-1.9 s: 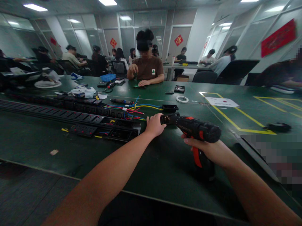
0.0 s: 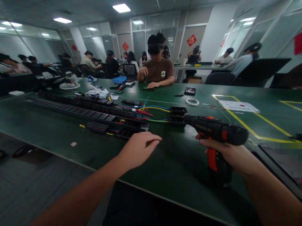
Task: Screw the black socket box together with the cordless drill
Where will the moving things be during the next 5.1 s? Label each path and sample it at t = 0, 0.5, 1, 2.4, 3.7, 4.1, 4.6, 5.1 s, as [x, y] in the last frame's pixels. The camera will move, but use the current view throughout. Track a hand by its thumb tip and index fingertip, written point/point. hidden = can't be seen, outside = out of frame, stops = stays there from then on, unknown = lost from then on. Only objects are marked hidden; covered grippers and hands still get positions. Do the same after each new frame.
black and orange cordless drill: [217, 136] [217, 134] [217, 136] [209, 138] [198, 138] [202, 137] [207, 137] [207, 137]
left hand: [156, 140]/[162, 141] [73, 130]/[74, 132] [78, 123]/[77, 120] [174, 124]/[171, 116] [176, 128]/[174, 117] stops
right hand: [199, 139]/[197, 135] [199, 137]/[198, 134] [199, 138]/[197, 135] [194, 144]/[192, 140] [182, 140]/[182, 136] [185, 140]/[186, 139] [190, 141]/[193, 144] [190, 140]/[193, 144]

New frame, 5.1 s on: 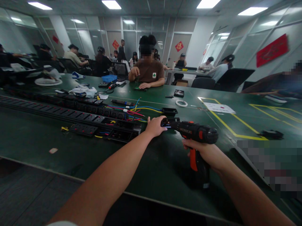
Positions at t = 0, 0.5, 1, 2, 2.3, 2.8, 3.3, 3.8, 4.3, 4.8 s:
right hand: [182, 140]/[184, 144] [182, 140]/[184, 143] [180, 143]/[179, 145] [188, 144]/[184, 144] [188, 145]/[185, 144] [188, 144]/[186, 145] [187, 144]/[185, 144] [187, 143]/[186, 144] [187, 141]/[182, 143] [183, 142]/[182, 146]

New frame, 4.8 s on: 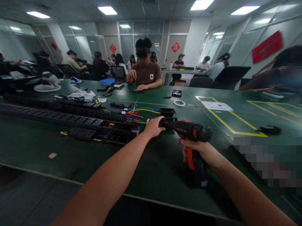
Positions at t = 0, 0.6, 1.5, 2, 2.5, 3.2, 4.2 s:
right hand: [180, 141]/[180, 145] [178, 140]/[177, 143] [183, 141]/[180, 142] [184, 141]/[180, 143] [184, 142]/[182, 144] [187, 141]/[184, 142] [187, 141]/[185, 143]

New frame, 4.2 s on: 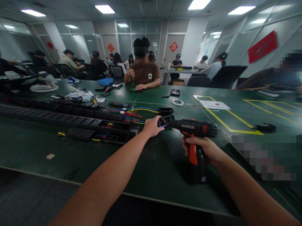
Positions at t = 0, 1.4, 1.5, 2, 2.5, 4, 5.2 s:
black and orange cordless drill: [196, 133] [195, 133] [195, 133] [196, 132] [198, 131] [199, 128] [200, 128]
right hand: [185, 140]/[183, 141] [184, 140]/[182, 140] [183, 139]/[182, 140] [183, 135]/[181, 138] [187, 135]/[183, 136] [188, 136]/[188, 135] [189, 137]/[188, 135]

